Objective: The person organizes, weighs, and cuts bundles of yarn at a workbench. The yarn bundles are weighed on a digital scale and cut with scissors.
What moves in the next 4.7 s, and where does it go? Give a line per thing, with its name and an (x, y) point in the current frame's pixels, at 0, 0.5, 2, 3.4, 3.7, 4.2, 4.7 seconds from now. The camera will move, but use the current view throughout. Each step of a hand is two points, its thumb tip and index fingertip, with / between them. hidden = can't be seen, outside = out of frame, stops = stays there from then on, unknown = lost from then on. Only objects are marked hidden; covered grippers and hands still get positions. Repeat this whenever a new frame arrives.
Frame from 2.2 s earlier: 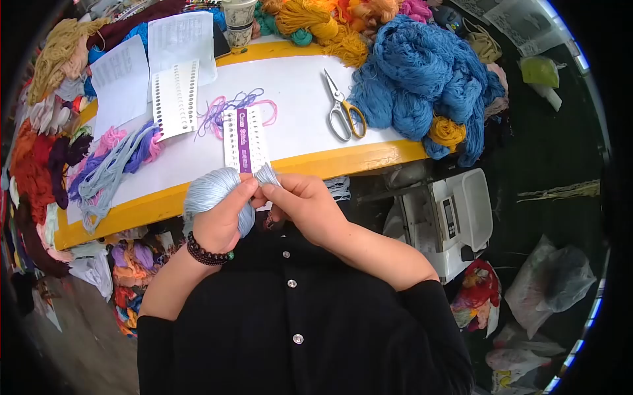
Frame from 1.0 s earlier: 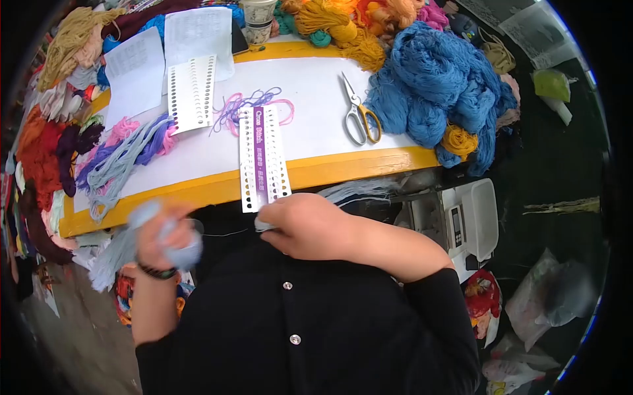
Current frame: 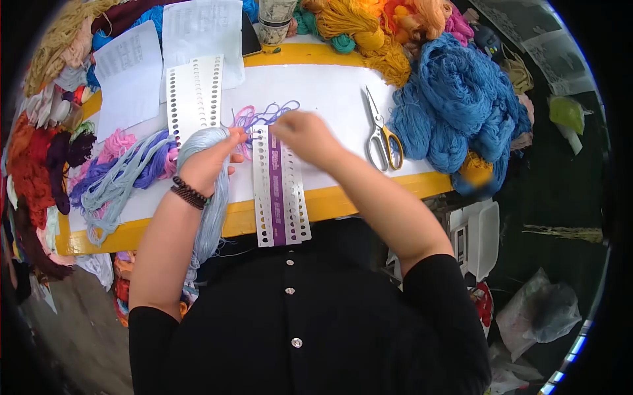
thick light blue yarn skein: (203, 148) (214, 157) (221, 151) (215, 168) (218, 165) (197, 172) (210, 168)
thin light blue yarn bundle: (269, 129) (257, 147) (261, 158) (158, 154) (162, 154) (157, 151) (158, 150)
white and purple thread card: (278, 186) (277, 191) (276, 199) (279, 200) (279, 199) (280, 201) (278, 196)
left hand: (236, 133)/(242, 131) (251, 146)/(248, 138) (242, 134)/(243, 121) (252, 172)/(248, 137) (261, 177)/(248, 137) (230, 161)/(225, 139) (247, 157)/(246, 154)
right hand: (274, 129)/(279, 127) (269, 144)/(267, 153) (269, 159)/(272, 149) (260, 160)/(256, 155) (268, 152)/(268, 146) (257, 160)/(254, 152) (309, 153)/(294, 136)

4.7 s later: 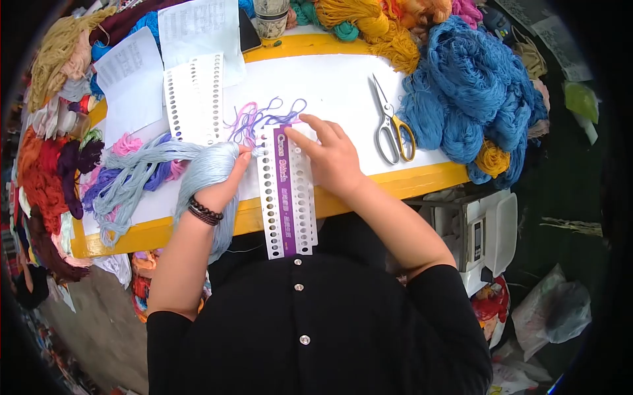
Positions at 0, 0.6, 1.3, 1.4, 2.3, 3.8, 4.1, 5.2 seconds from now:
thick light blue yarn skein: (213, 168) (149, 252) (162, 262) (163, 258) (163, 272) hidden hidden (265, 257)
thin light blue yarn bundle: hidden hidden hidden hidden (564, 212) (506, 243) (506, 242) (428, 271)
white and purple thread card: (285, 193) (301, 75) stops
left hand: (249, 156)/(249, 151) (114, 236)/(126, 214) (181, 257)/(191, 230) (192, 254)/(192, 229) (118, 277)/(121, 271) (234, 221)/(240, 215) (236, 224)/(242, 218) (288, 251)/(307, 246)
right hand: (313, 148)/(295, 131) (263, 140)/(268, 127) (201, 256)/(196, 252) (203, 255)/(198, 250) unknown

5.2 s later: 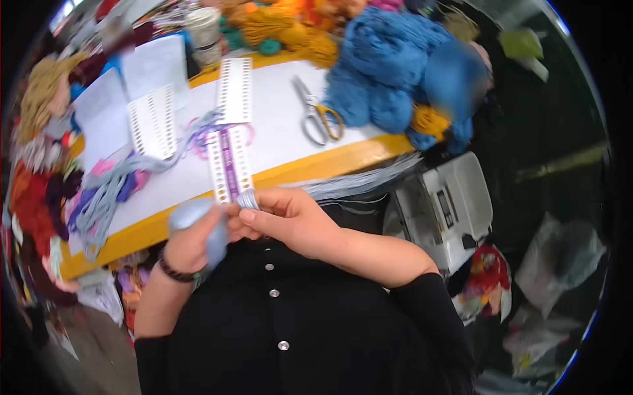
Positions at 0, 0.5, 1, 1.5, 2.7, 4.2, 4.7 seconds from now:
thick light blue yarn skein: (196, 217) (172, 220) (168, 220) (172, 218) (177, 216) (174, 220) (170, 162)
thin light blue yarn bundle: (321, 189) (213, 200) (213, 199) (217, 201) (225, 208) (224, 176) (210, 144)
white and purple thread card: (230, 166) (230, 166) (230, 166) (230, 166) (230, 166) (230, 166) (233, 182)
left hand: (213, 209)/(233, 208) (201, 207)/(213, 212) (195, 204)/(212, 200) (205, 208)/(214, 207) (198, 202)/(206, 200) (212, 215)/(217, 216) (194, 144)/(200, 146)
right hand: (245, 213)/(229, 215) (220, 210)/(215, 221) (217, 208)/(209, 214) (221, 211)/(217, 215) (231, 220)/(238, 233) (238, 164)/(230, 170) (217, 144)/(219, 151)

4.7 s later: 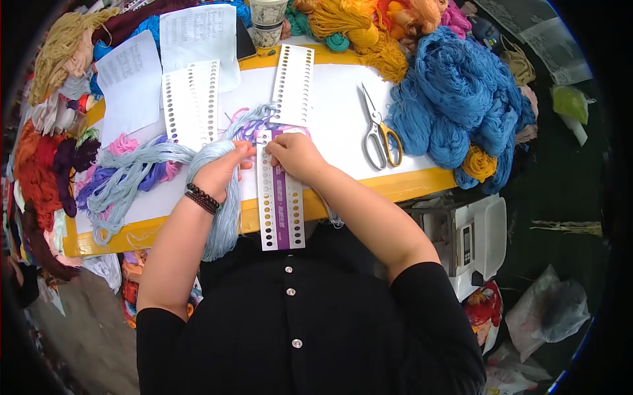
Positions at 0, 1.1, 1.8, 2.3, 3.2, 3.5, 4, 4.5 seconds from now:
thick light blue yarn skein: (211, 160) (225, 167) (205, 163) (210, 160) (153, 185) (219, 173) (225, 172) (176, 180)
thin light blue yarn bundle: (263, 147) (262, 152) (271, 161) (287, 181) (205, 159) (164, 158) (168, 163) (208, 164)
left hand: (245, 145)/(249, 146) (254, 150)/(251, 135) (237, 156)/(231, 143) (248, 150)/(249, 129) (171, 181)/(164, 156) (257, 173)/(252, 137) (267, 177)/(252, 134) (197, 161)/(198, 147)
right hand: (270, 148)/(270, 155) (269, 147)/(270, 160) (269, 165)/(274, 152) (271, 156)/(269, 151) (264, 147)/(258, 152) (268, 163)/(260, 155) (276, 161)/(275, 152) (263, 162)/(258, 155)

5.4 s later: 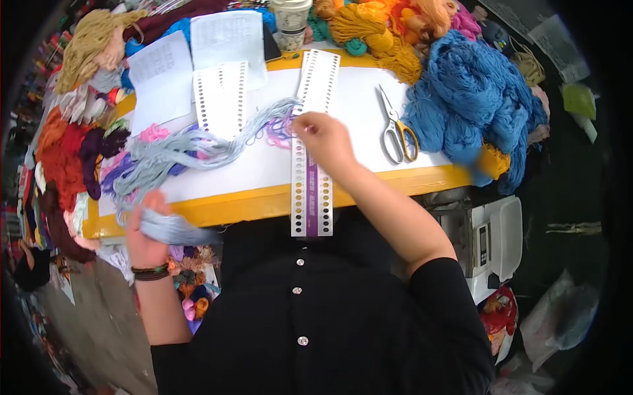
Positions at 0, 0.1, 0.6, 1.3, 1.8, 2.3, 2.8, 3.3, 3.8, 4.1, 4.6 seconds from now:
thick light blue yarn skein: (170, 227) (188, 232) (189, 233) (184, 267) (159, 265) hidden hidden hidden (186, 239) (188, 237) (221, 257)
thin light blue yarn bundle: hidden hidden hidden (222, 227) (482, 226) (581, 233) (538, 241) (512, 245) (509, 245) (510, 243) (509, 239)
left hand: (134, 208)/(147, 192) (163, 210)/(187, 188) (209, 226)/(214, 202) (132, 244)/(132, 252) (129, 260)/(130, 258) (169, 238)/(171, 237) (176, 227)/(180, 226) (167, 226)/(170, 225) (169, 223)/(174, 222) (166, 224)/(172, 223) (186, 263)/(195, 259)
right hand: (295, 128)/(298, 125) (243, 182)/(244, 178) (224, 232)/(222, 226) (245, 220)/(237, 231) unknown

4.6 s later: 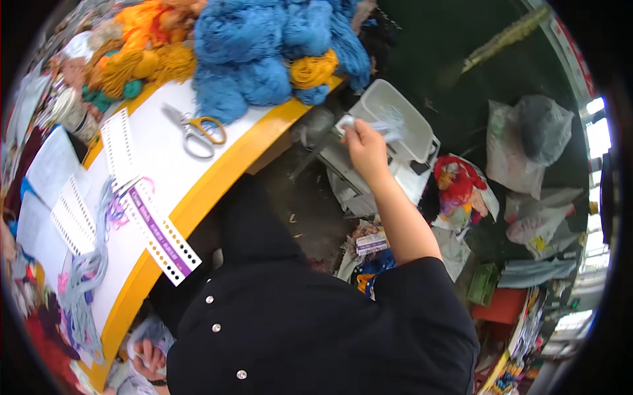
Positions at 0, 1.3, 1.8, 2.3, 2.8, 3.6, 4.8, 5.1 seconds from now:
thick light blue yarn skein: (150, 338) (126, 290) (125, 291) (113, 359) (124, 355) (142, 349) (150, 351) (149, 347)
thin light blue yarn bundle: (376, 126) (146, 255) (155, 247) (336, 123) (469, 75) (401, 127) (400, 126) (384, 127)
left hand: (135, 359)/(135, 352) (136, 265)/(149, 259) (128, 269)/(142, 259) unknown
right hand: (346, 129)/(344, 129) (148, 263)/(147, 272) (155, 244)/(153, 258) outside unknown

